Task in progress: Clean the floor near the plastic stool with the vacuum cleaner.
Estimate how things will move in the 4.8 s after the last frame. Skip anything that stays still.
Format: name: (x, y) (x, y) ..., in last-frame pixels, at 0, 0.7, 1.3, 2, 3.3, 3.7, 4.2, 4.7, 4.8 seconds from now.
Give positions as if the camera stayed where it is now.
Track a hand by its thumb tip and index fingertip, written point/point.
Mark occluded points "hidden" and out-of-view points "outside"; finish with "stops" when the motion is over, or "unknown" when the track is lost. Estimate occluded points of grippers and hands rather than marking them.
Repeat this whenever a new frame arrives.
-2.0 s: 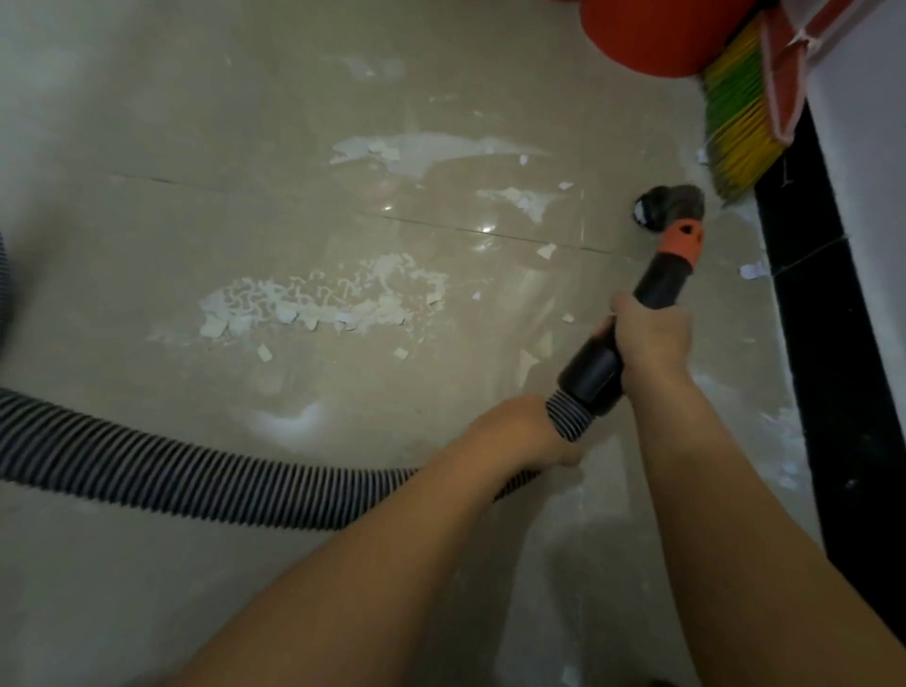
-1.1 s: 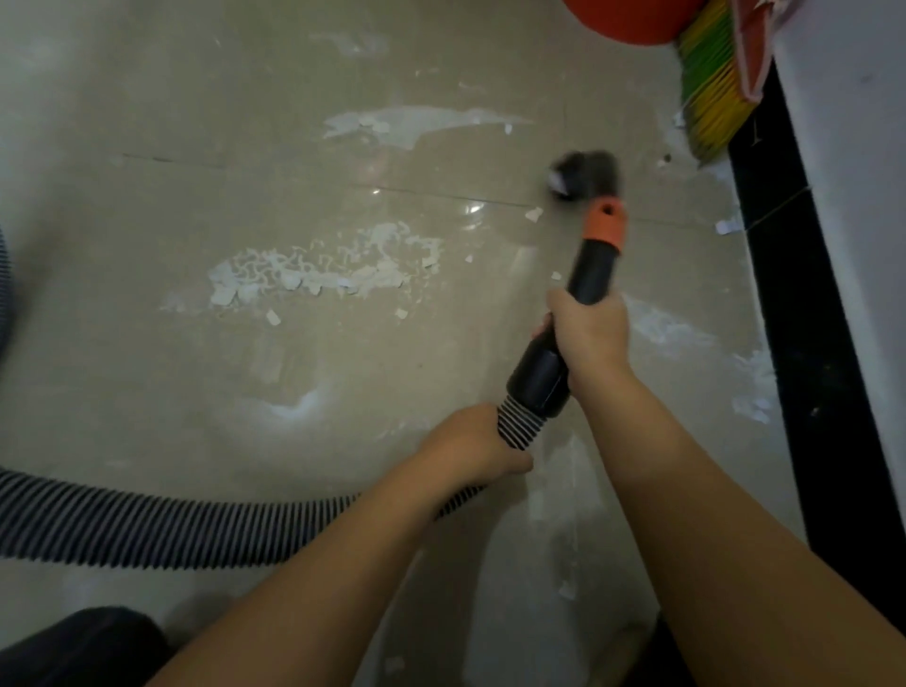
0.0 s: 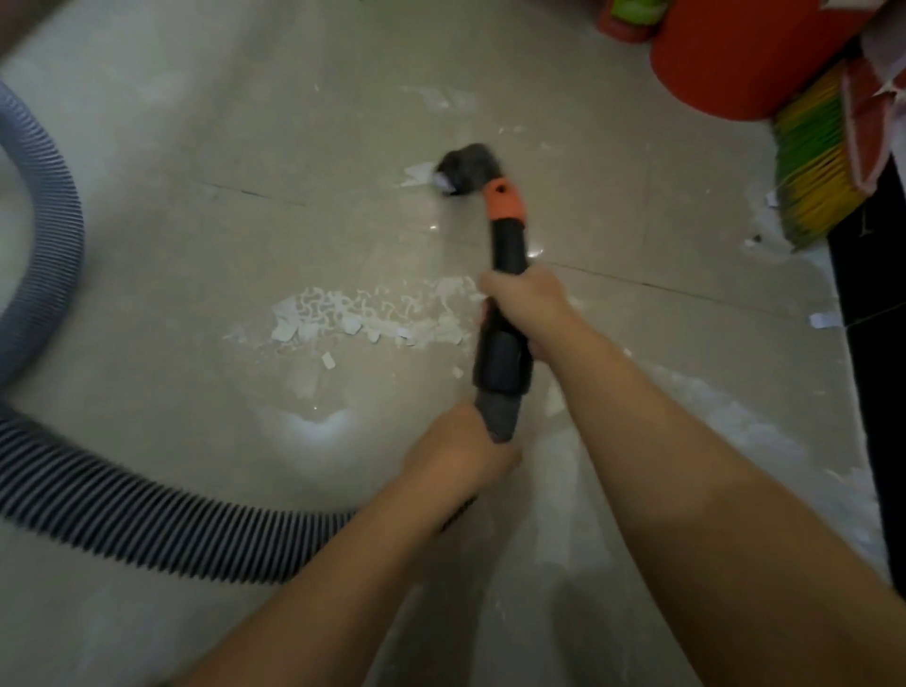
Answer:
vacuum hose with black and orange nozzle handle: (508, 255) (519, 268) (629, 212) (407, 121) (351, 447) (463, 407) (523, 469) (476, 525) (587, 496)
left hand: (512, 442)/(498, 438) (496, 449)/(486, 439) (548, 357)/(534, 347) (433, 277)/(417, 280) (446, 643)/(414, 613) (462, 615)/(434, 586) outside/(525, 652) outside/(586, 682) outside
right hand: (480, 288)/(489, 287) (485, 296)/(500, 293) (592, 229)/(601, 236) (389, 159)/(398, 165) (331, 511)/(344, 487) (423, 450)/(442, 433) (488, 520)/(506, 496) (466, 589)/(470, 543) (562, 552)/(576, 524)

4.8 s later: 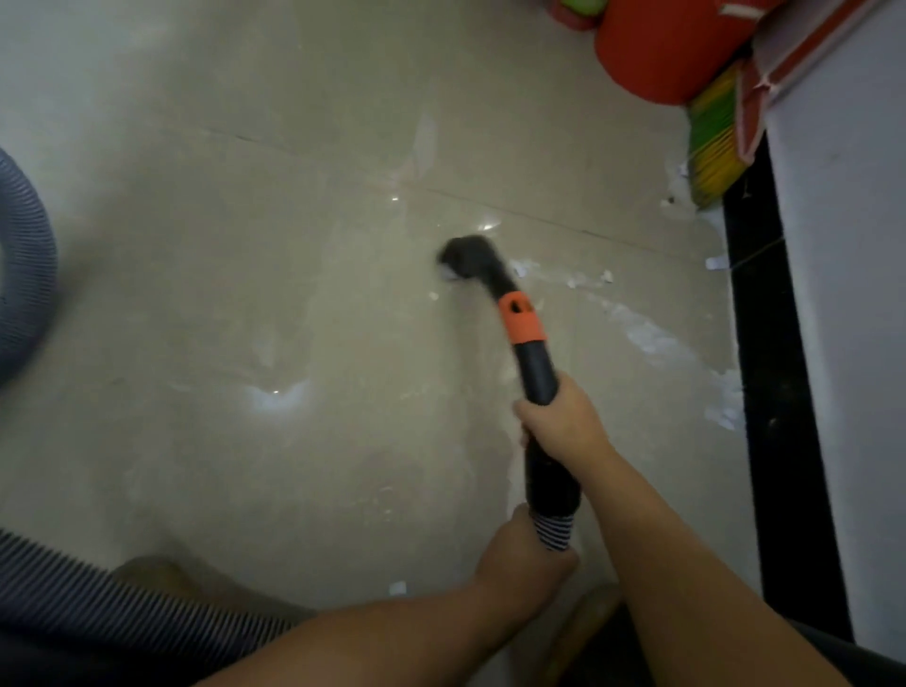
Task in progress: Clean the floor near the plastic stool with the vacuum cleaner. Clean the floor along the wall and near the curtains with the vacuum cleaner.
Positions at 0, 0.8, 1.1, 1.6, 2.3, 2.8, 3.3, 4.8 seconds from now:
vacuum hose with black and orange nozzle handle: (537, 373) (683, 281) outside hidden hidden hidden hidden (376, 217)
left hand: (575, 543)/(551, 515) (522, 432)/(507, 381) (762, 114)/(711, 62) unknown
right hand: (518, 408)/(528, 390) (621, 281)/(629, 299) outside unknown

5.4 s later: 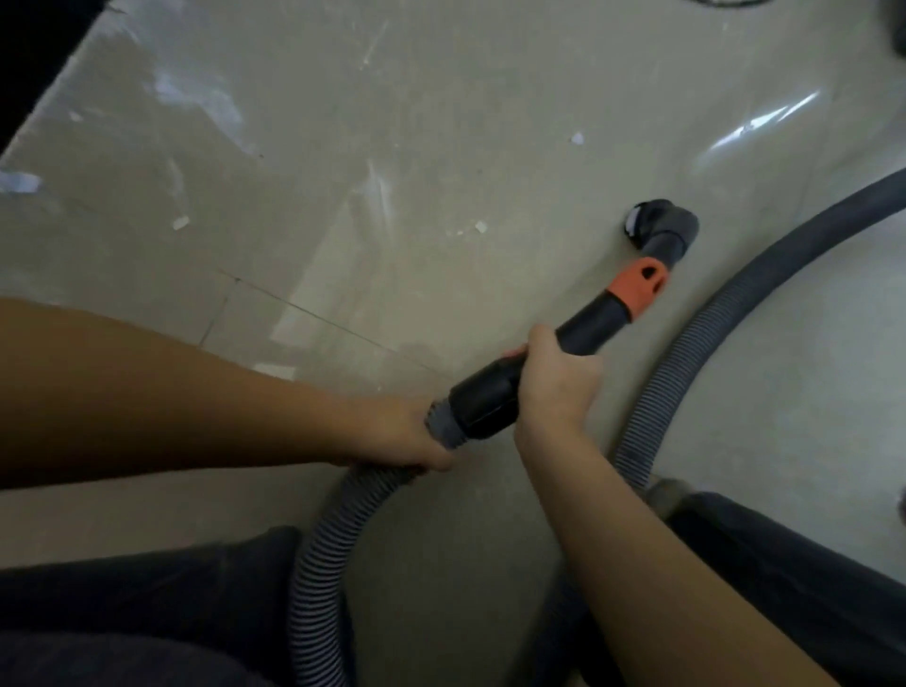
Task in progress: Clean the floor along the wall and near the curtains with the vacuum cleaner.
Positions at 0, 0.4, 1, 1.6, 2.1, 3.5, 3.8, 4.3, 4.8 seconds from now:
vacuum hose with black and orange nozzle handle: (590, 326) (382, 359) (510, 305) (616, 257) (632, 220) (904, 95) outside outside outside
right hand: (528, 323)/(540, 336) (315, 362)/(339, 368) (434, 313)/(442, 330) (553, 257)/(562, 276) (598, 248)/(606, 249) (848, 115)/(841, 134) (849, 52)/(850, 69) outside outside

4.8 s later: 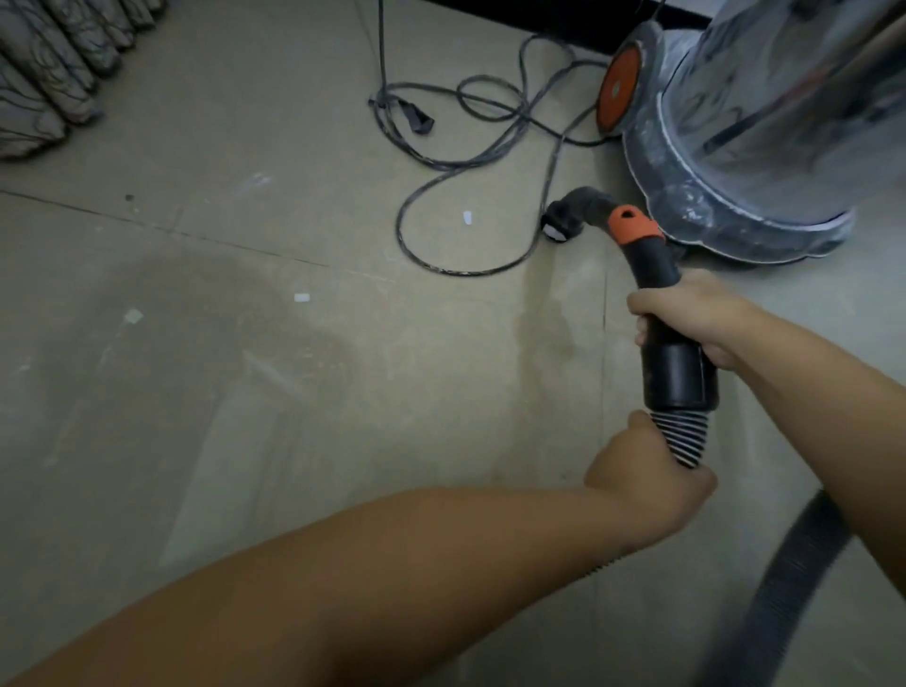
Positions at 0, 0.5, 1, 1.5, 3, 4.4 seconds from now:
vacuum hose with black and orange nozzle handle: (653, 265) (557, 269) (441, 345) (480, 395) (142, 623) (386, 597)
left hand: (700, 467)/(663, 438) (655, 459)/(611, 431) (582, 522)/(541, 509) (489, 593)/(465, 569) outside outside
right hand: (631, 315)/(639, 308) (545, 314)/(551, 304) (438, 395)/(446, 373) (441, 427)/(461, 413) (126, 678)/(142, 671) (353, 615)/(366, 616)

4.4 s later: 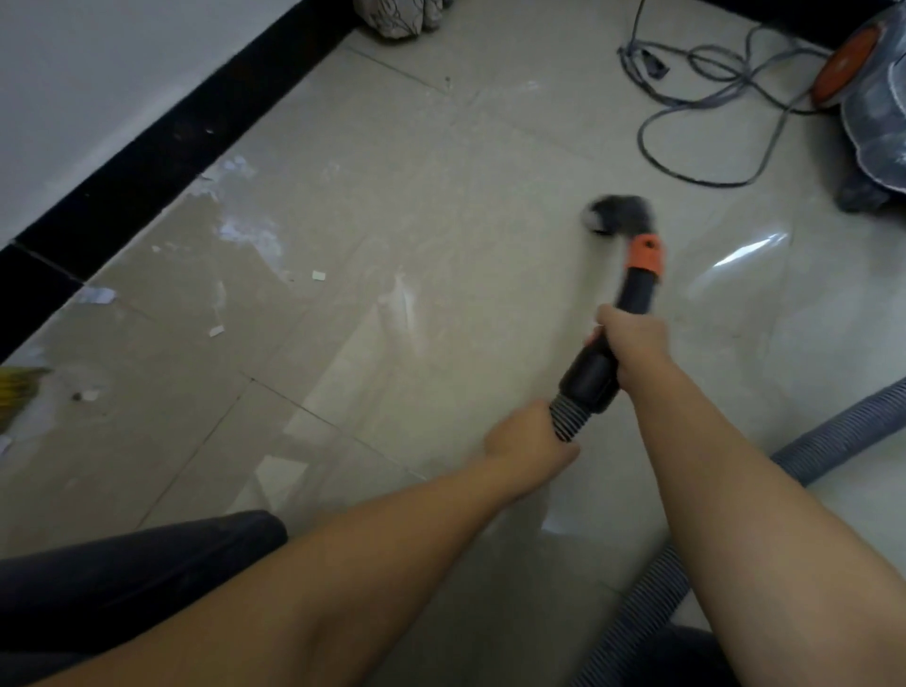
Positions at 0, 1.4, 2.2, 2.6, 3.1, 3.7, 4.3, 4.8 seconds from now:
vacuum hose with black and orange nozzle handle: (634, 295) (383, 383) (342, 338) (192, 350) (283, 268) (292, 292) (439, 268) (503, 369)
left hand: (569, 440)/(550, 416) (448, 530)/(421, 509) (410, 484)/(388, 471) (325, 466)/(310, 464) (353, 415)/(342, 414) (417, 411)/(397, 404) (507, 435)/(483, 419) (631, 543)/(596, 500)
right hand: (594, 319)/(599, 326) (372, 427)/(378, 416) (328, 381)/(337, 365) (188, 390)/(192, 366) (271, 306)/(283, 291) (299, 332)/(302, 317) (431, 316)/(433, 308) (501, 422)/(499, 402)

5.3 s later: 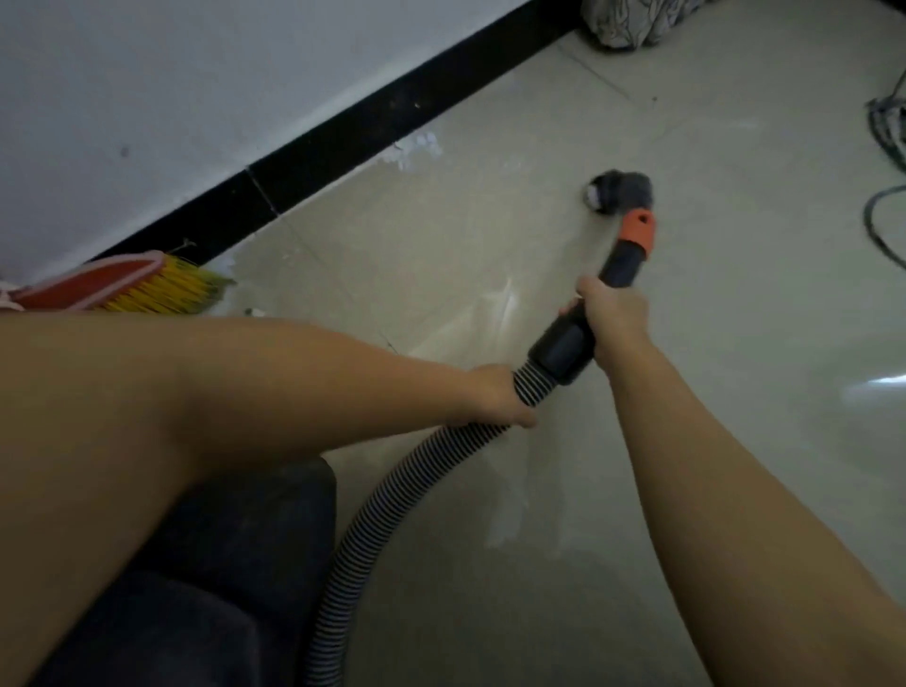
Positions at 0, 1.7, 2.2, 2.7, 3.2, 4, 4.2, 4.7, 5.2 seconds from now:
vacuum hose with black and orange nozzle handle: (619, 268) (417, 228) (339, 282) (486, 230) (536, 200) (563, 83) (553, 48) (626, 120) (687, 130)
right hand: (571, 282)/(576, 295) (392, 259)/(404, 255) (311, 315)/(328, 310) (456, 260)/(461, 264) (499, 224)/(519, 233) (537, 125)/(547, 126) (522, 87)/(532, 90) (596, 149)/(603, 158) (659, 159)/(659, 168)

